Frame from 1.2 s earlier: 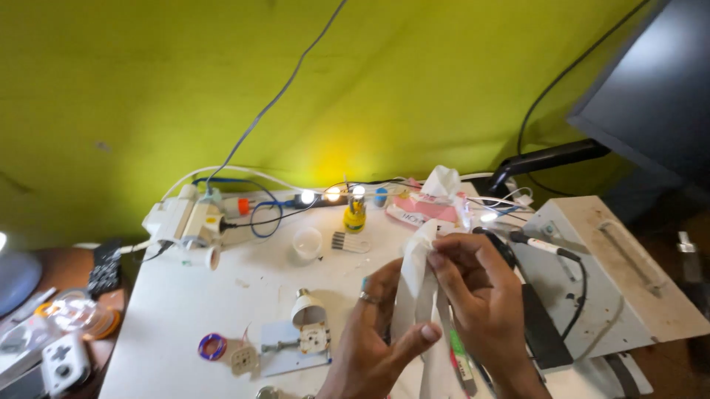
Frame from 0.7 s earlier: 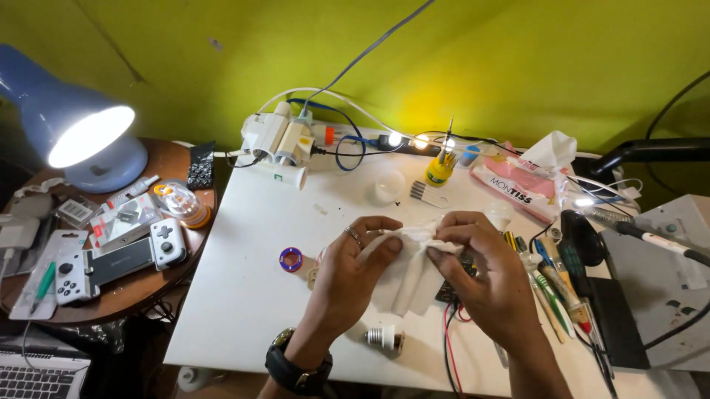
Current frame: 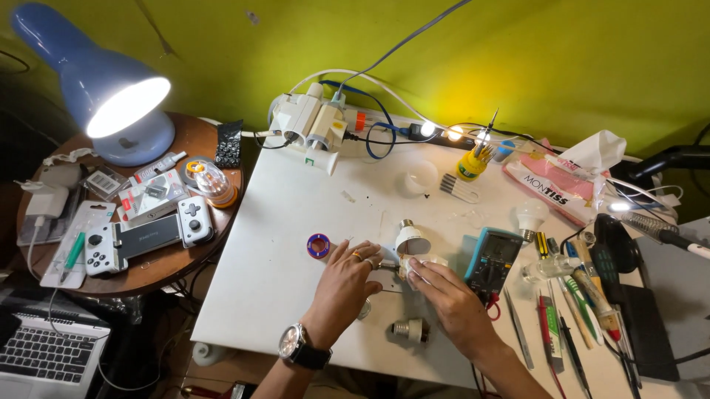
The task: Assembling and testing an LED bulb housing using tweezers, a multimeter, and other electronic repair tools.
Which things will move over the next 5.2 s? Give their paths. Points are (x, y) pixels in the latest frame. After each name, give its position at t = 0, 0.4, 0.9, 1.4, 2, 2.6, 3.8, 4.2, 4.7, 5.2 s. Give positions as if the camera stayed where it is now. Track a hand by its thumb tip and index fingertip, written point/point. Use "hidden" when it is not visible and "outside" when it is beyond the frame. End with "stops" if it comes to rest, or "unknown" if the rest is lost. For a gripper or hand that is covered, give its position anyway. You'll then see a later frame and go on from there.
white tissue sheet: (422, 266) (420, 270) (417, 269) (420, 268) (422, 266) (433, 274) (426, 265) (442, 256) (436, 266) (433, 269)
right hand: (422, 289)/(408, 272) (432, 287)/(414, 275) (428, 288)/(413, 271) (425, 287)/(409, 280) (419, 278)/(405, 263) (432, 279)/(428, 256) (429, 289)/(416, 273) (444, 277)/(432, 271) (434, 290)/(424, 287) (433, 298)/(419, 282)

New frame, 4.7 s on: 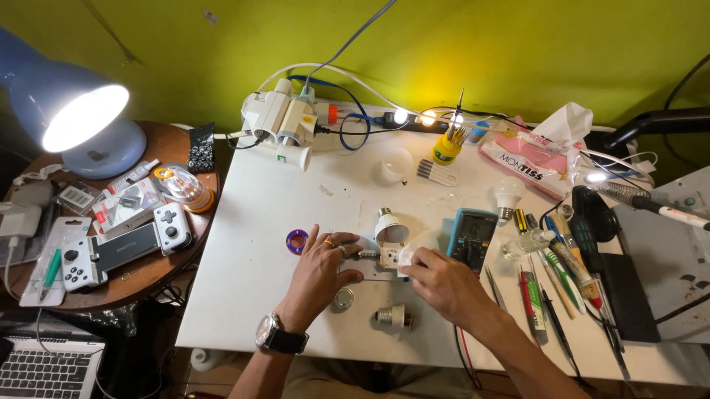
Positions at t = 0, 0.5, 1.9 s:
white tissue sheet: (414, 250) (411, 254) (431, 262)
right hand: (413, 275)/(404, 273) (414, 283)/(398, 268) (443, 252)/(429, 247)

